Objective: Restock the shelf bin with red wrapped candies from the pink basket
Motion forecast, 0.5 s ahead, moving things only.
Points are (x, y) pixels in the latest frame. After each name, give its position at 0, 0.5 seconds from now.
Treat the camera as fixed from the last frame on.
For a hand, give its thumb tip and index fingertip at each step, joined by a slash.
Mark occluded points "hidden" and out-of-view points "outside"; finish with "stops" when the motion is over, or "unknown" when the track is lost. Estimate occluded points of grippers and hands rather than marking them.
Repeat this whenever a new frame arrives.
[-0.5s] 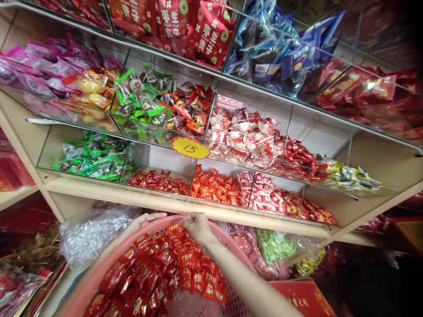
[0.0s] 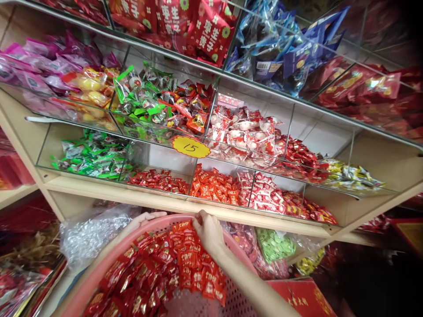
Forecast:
red wrapped candy: (198, 220) (213, 186)
right hand: (195, 221)/(193, 223) (209, 187)/(206, 189)

